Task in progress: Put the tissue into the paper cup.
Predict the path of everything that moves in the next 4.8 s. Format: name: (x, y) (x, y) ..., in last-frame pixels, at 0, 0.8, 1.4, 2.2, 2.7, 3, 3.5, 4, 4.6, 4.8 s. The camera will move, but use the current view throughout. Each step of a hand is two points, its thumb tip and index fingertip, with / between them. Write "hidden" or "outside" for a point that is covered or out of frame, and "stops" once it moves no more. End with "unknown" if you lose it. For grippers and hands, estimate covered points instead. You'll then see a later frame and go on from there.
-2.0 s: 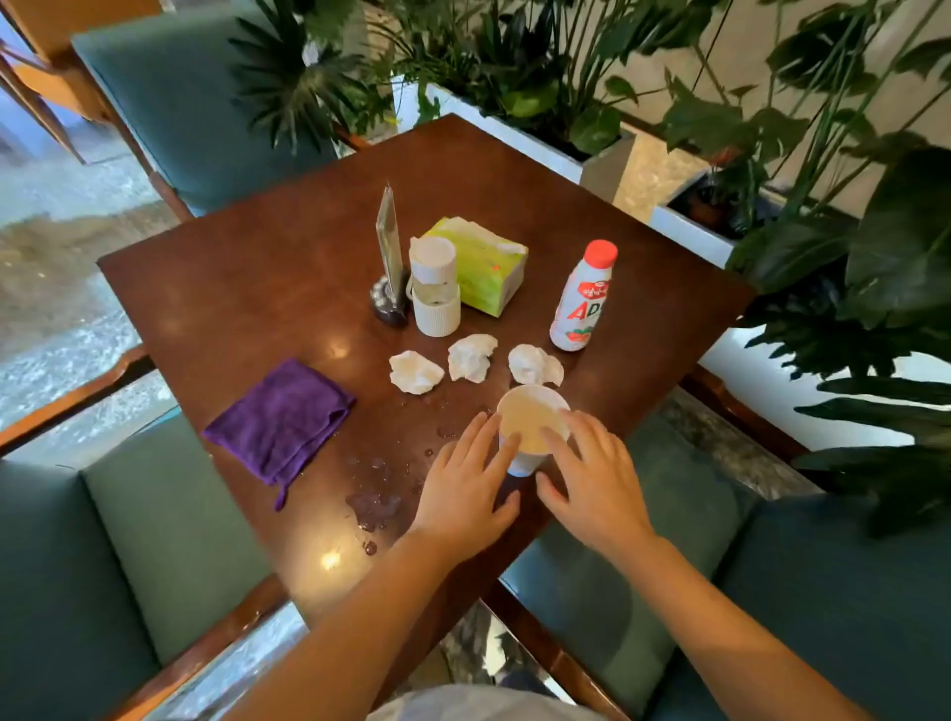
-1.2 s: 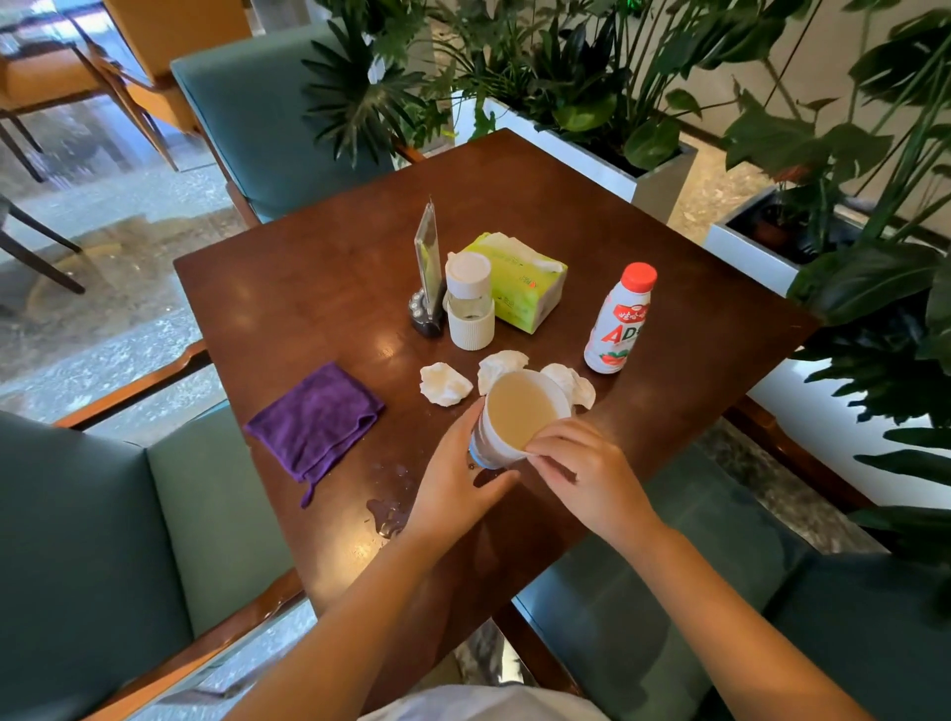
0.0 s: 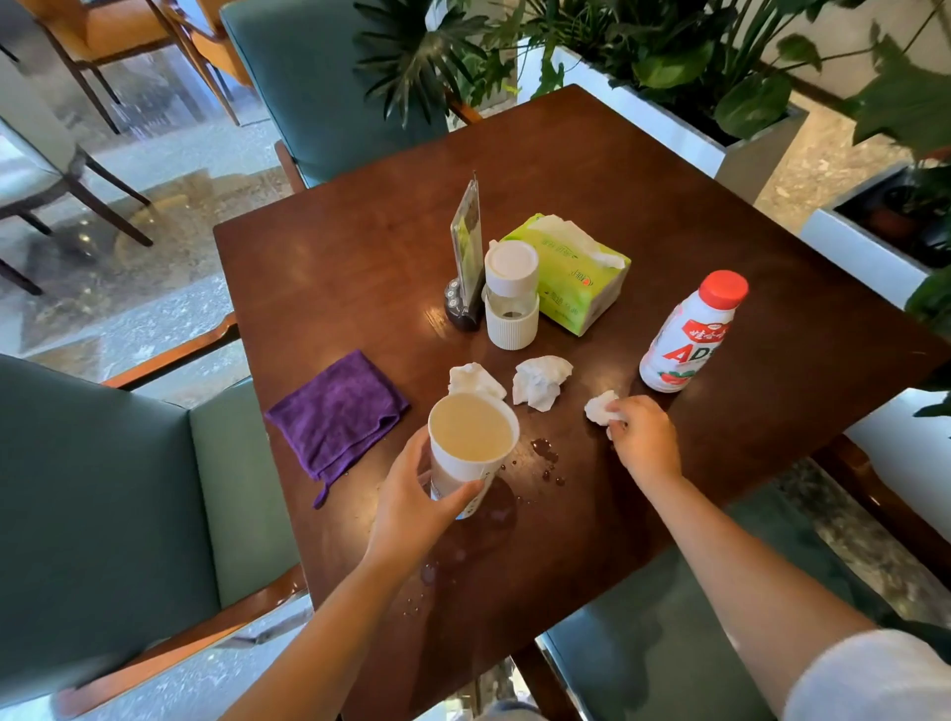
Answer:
white paper cup: (470, 449) (455, 435) (445, 433) (423, 443) (415, 443) (401, 445) (379, 447) (402, 445) (438, 442) (455, 439)
crumpled white tissue: (603, 407) (461, 412) (438, 433) hidden hidden hidden hidden hidden hidden hidden
crumpled white tissue: (541, 381) (541, 381) (534, 382) (437, 402) (410, 438) (401, 442) (377, 443) (404, 445) hidden hidden
crumpled white tissue: (475, 381) (475, 381) (475, 381) (475, 381) (475, 381) (475, 381) (469, 386) (461, 371) (419, 420) (440, 432)
left hand: (481, 486)/(445, 421) (487, 459)/(447, 397) (466, 468)/(418, 403) (450, 467)/(404, 410) (443, 467)/(397, 412) (422, 478)/(362, 420) (398, 482)/(342, 434) (422, 485)/(368, 429) (464, 476)/(419, 415) (467, 474)/(433, 411)
right hand: (618, 415)/(616, 399) (478, 437)/(460, 408) (546, 400)/(542, 364) (466, 412)/(445, 399) (439, 452)/(416, 448) (493, 394)/(489, 364) (478, 389)/(474, 384) (450, 399)/(461, 357) (443, 472)/(412, 419) (440, 483)/(420, 455)

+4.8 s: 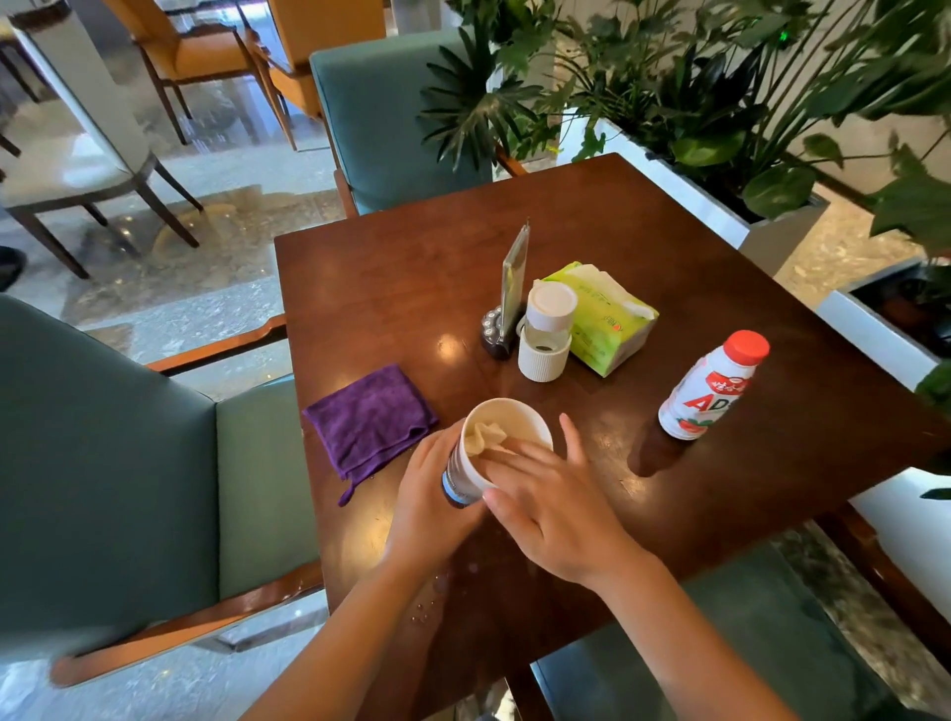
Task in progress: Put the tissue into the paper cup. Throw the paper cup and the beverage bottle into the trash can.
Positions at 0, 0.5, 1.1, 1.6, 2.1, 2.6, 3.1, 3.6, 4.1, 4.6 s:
white paper cup: (492, 449) (544, 452) (541, 454) (488, 452) (293, 526) outside (291, 717) (338, 698) (336, 707) (336, 707)
crumpled white tissue: (486, 437) (567, 449) (577, 449) (516, 448) (242, 580) outside outside hidden hidden hidden
white beverage bottle with red cap: (712, 387) (712, 387) (700, 389) (622, 401) (368, 517) outside outside (350, 707) outside outside
left hand: (501, 482)/(478, 419) (561, 497)/(530, 424) (556, 495)/(529, 424) (511, 495)/(471, 427) (298, 597)/(227, 550) outside outside outside/(303, 700) outside outside
right hand: (486, 480)/(463, 457) (648, 442)/(647, 419) (708, 377)/(712, 329) (622, 391)/(621, 357) (358, 505)/(349, 453) outside outside/(298, 703) (354, 711)/(351, 693) outside/(310, 707) outside

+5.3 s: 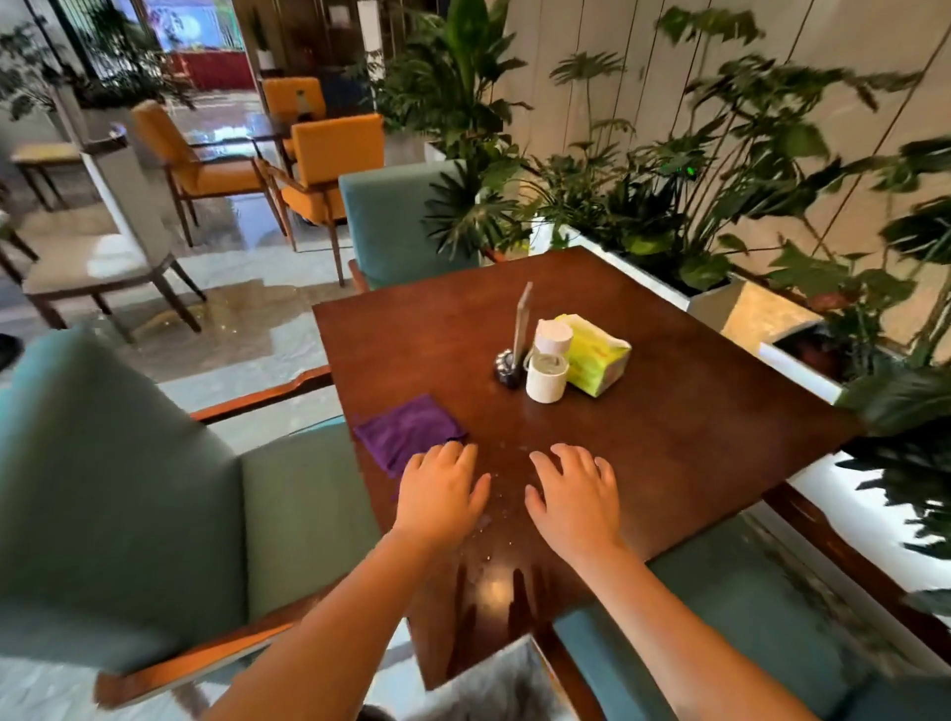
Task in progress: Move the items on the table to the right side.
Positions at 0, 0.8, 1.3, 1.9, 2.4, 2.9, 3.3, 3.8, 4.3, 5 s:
green tissue pack: (593, 354) (593, 354) (581, 346) (679, 348) (695, 344) (691, 318) stops
glass tumbler with white lid and sleeve: (548, 361) (548, 361) (548, 361) (548, 361) (548, 361) (548, 361) (548, 361) (547, 351) (566, 347) (663, 336)
left hand: (490, 469)/(476, 445) (523, 391)/(483, 370) (529, 403)/(483, 380) stops
right hand: (532, 479)/(536, 446) (584, 371)/(594, 339) (583, 376)/(579, 330) (669, 378)/(685, 338) (681, 387)/(679, 347) (607, 365)/(624, 321) (541, 364)/(543, 328) (533, 359)/(548, 327) (551, 356)/(569, 325) (644, 334)/(669, 309)

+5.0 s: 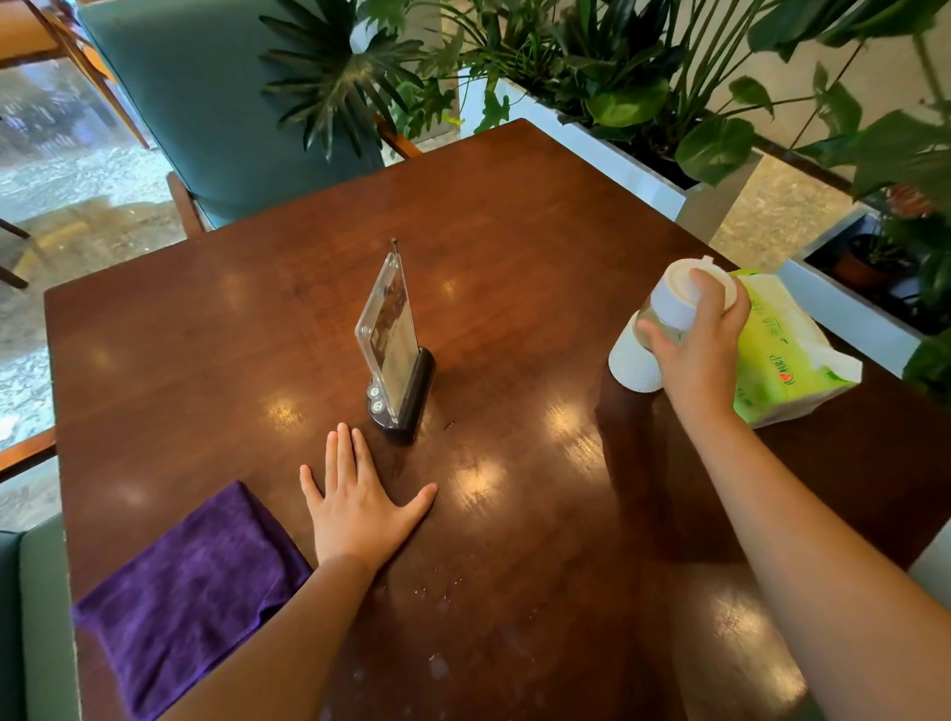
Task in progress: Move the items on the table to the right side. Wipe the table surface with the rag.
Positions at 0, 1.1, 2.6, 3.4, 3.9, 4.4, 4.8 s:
acrylic menu stand with black base: (391, 342) (391, 342) (688, 386) (682, 400) stops
left hand: (430, 479)/(349, 429) (420, 484)/(356, 429) (431, 480)/(349, 430) (432, 480)/(350, 427) (291, 513)/(278, 485) (204, 625)/(189, 579) (216, 624)/(220, 600)
right hand: (638, 323)/(688, 274) (292, 367)/(381, 253) (759, 379)/(760, 331) (774, 409)/(785, 334) (397, 501)/(378, 462) (238, 583)/(209, 551) (257, 571)/(245, 558)

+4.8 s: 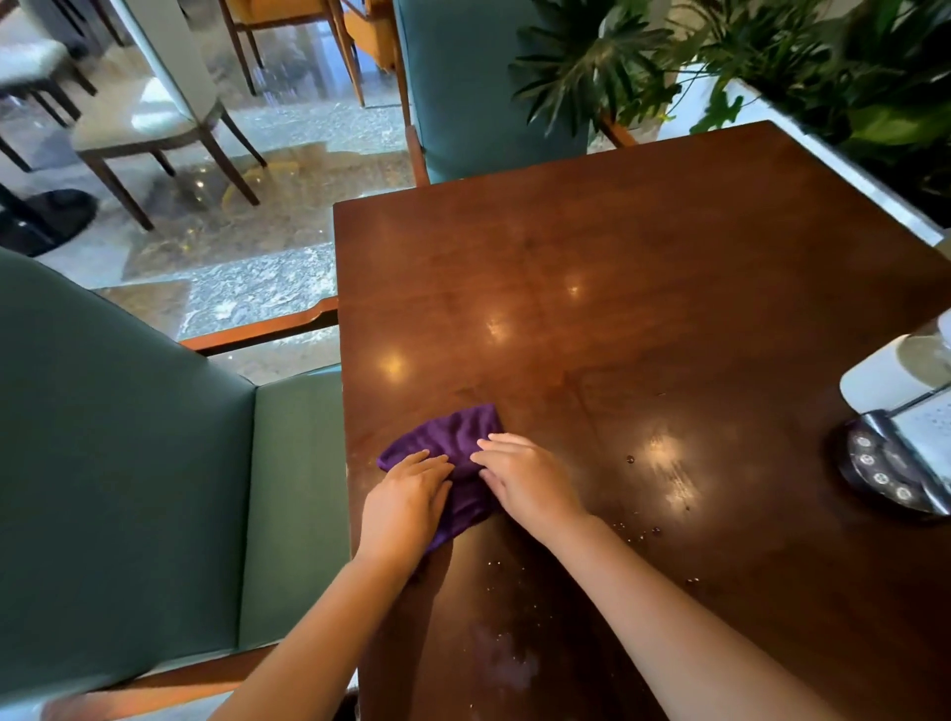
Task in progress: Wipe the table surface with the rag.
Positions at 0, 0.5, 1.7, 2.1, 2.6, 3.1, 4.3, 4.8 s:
purple rag: (449, 470) (679, 343) (673, 534) (704, 531) (742, 614) outside outside (526, 580)
left hand: (451, 489)/(456, 472) (654, 329)/(662, 317) (637, 541)/(648, 486) (464, 448)/(474, 411) (464, 447)/(474, 410) (453, 462)/(463, 422) (404, 513)/(413, 470) (409, 515)/(411, 471)
right hand: (490, 459)/(478, 447) (703, 336)/(694, 323) (673, 552)/(662, 493) (658, 536)/(642, 473) (687, 568)/(719, 530) outside/(511, 686) outside (501, 586)/(464, 547)

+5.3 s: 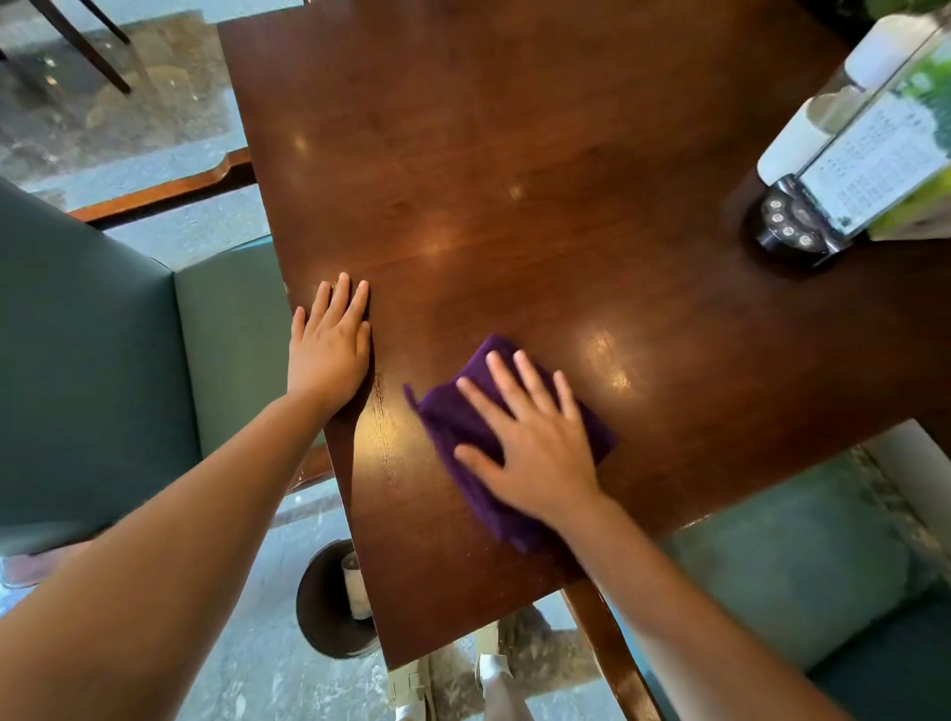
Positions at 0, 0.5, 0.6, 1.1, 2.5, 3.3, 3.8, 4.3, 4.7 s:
purple rag: (508, 443) (415, 580) (417, 600) (395, 369) (499, 574) (437, 662) (430, 387) (366, 194) (331, 144)
left hand: (362, 318)/(359, 277) (360, 316)/(359, 278) (356, 320)/(360, 280) (341, 331)/(358, 287) (471, 613)/(474, 541) (380, 638)/(398, 596) (359, 384)/(376, 359) (288, 186)/(299, 177) (281, 143)/(289, 136)
right hand: (459, 444)/(465, 378) (382, 602)/(352, 546) (392, 626)/(352, 583) (358, 358)/(360, 315) (517, 640)/(522, 573) (482, 643)/(455, 610) (473, 344)/(450, 331) (394, 137)/(372, 136) (354, 109)/(340, 109)

